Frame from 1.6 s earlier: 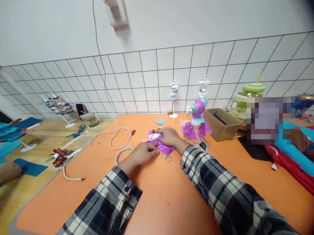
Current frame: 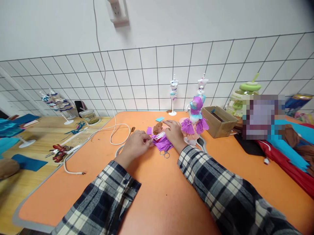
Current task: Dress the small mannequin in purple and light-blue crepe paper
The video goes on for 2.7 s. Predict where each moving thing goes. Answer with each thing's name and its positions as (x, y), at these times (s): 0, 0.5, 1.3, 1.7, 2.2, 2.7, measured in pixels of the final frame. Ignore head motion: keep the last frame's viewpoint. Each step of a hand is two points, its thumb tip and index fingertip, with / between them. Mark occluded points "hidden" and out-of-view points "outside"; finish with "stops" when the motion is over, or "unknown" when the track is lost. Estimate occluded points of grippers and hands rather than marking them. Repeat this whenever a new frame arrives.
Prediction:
narrow purple crepe paper scrap: (149, 131) hidden hidden (151, 129) (145, 123) (155, 127)
peach crepe paper scrap: hidden hidden (157, 131) (160, 131) (160, 130) (167, 130)
left hand: (153, 140)/(151, 144) (157, 145)/(158, 148) (159, 141)/(159, 141) (155, 132)/(155, 134) (154, 135)/(146, 123) (157, 142)/(155, 124)
right hand: (168, 129)/(163, 123) (165, 133)/(161, 133) (164, 133)/(163, 130) (165, 133)/(164, 135) (165, 134)/(161, 131) (169, 139)/(165, 138)

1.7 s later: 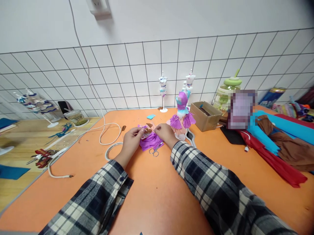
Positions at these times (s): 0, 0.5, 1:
narrow purple crepe paper scrap: (140, 127) (134, 121) (144, 125)
peach crepe paper scrap: (150, 129) (150, 127) (157, 127)
left hand: (145, 129)/(146, 132) (144, 132)/(136, 121) (148, 139)/(145, 122)
right hand: (156, 130)/(155, 132) (156, 131)/(152, 128) (160, 136)/(156, 135)

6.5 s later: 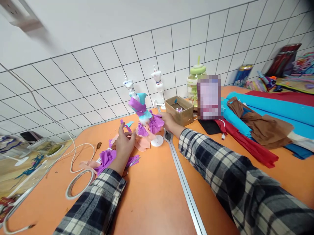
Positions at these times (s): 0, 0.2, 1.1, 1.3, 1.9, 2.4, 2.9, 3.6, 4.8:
large purple crepe paper sheet: (106, 160) (106, 160) (106, 160) (106, 160) (125, 150) (108, 165) (108, 165) (108, 165) (117, 155)
small purple crepe paper piece: (133, 161) (133, 161) (133, 161) (133, 161) (133, 161) (144, 164) (160, 165) (147, 158) (134, 155)
narrow purple crepe paper scrap: (123, 123) (120, 125) (106, 126) (97, 142) (109, 139) hidden hidden hidden hidden
left hand: (134, 134)/(123, 123) (132, 133)/(121, 123) (118, 135)/(106, 125) (111, 150)/(98, 138) (125, 141)/(114, 134) (127, 163)/(134, 163) (137, 162)/(138, 171) (149, 171)/(142, 144) (125, 163)/(113, 137)
right hand: (152, 118)/(153, 119) (161, 128)/(162, 128) (157, 132)/(156, 128) unknown

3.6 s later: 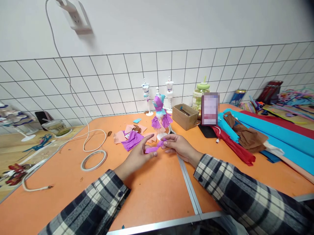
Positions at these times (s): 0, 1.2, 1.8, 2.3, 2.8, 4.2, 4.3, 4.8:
small purple crepe paper piece: (153, 149) (140, 147) (163, 164) (162, 161) (156, 160) (159, 155) stops
left hand: (159, 153)/(153, 134) (136, 147)/(130, 125) (135, 138)/(125, 123) (159, 150)/(151, 139) (161, 165)/(154, 137) (157, 160)/(160, 143) (157, 160)/(161, 144) (162, 161)/(162, 149)
right hand: (163, 143)/(163, 139) (141, 144)/(141, 145) (161, 156)/(160, 158) (163, 159)/(162, 154) (162, 159)/(161, 159) (164, 159)/(163, 161) stops

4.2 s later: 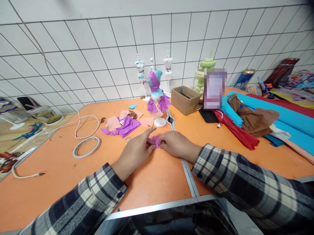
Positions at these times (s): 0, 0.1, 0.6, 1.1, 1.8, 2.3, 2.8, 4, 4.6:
small purple crepe paper piece: (156, 141) (156, 141) (157, 141) (157, 142) (158, 145) (158, 146) (155, 132) (156, 149) (154, 139)
left hand: (153, 146)/(156, 129) (152, 147)/(156, 129) (157, 147)/(158, 135) (153, 148)/(159, 135) (151, 147)/(158, 134) (152, 147)/(159, 137) (153, 136)/(147, 121) (159, 145)/(151, 124) (155, 139)/(150, 126)
right hand: (160, 145)/(159, 147) (160, 145)/(160, 147) (160, 146)/(160, 148) (162, 145)/(162, 146) (159, 145)/(159, 146) (159, 146)/(160, 146) (160, 135)/(159, 135) (156, 142)/(153, 143) (159, 135)/(154, 130)

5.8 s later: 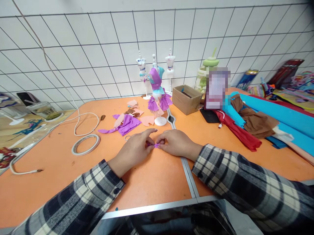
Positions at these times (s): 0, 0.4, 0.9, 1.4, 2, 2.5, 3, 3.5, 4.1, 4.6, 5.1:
small purple crepe paper piece: (156, 145) (156, 145) (157, 148) (153, 145) (149, 142) (150, 142) (153, 141) (158, 159) (150, 138) (151, 138) (153, 138)
left hand: (152, 146)/(158, 132) (152, 146)/(159, 132) (152, 149)/(159, 138) (156, 147)/(157, 131) (154, 142)/(154, 127) (153, 142)/(157, 130) (151, 143)/(155, 128) (160, 157)/(162, 138) (153, 137)/(146, 126) (152, 137)/(143, 130) (154, 138)/(147, 132)
right hand: (160, 144)/(156, 143) (159, 144)/(156, 145) (161, 146)/(159, 147) (158, 145)/(157, 145) (157, 141)/(154, 142) (159, 140)/(157, 140) (158, 139)/(156, 139) (158, 134)/(154, 133) (161, 128)/(160, 131) (153, 139)/(154, 140) (154, 138)/(157, 139)

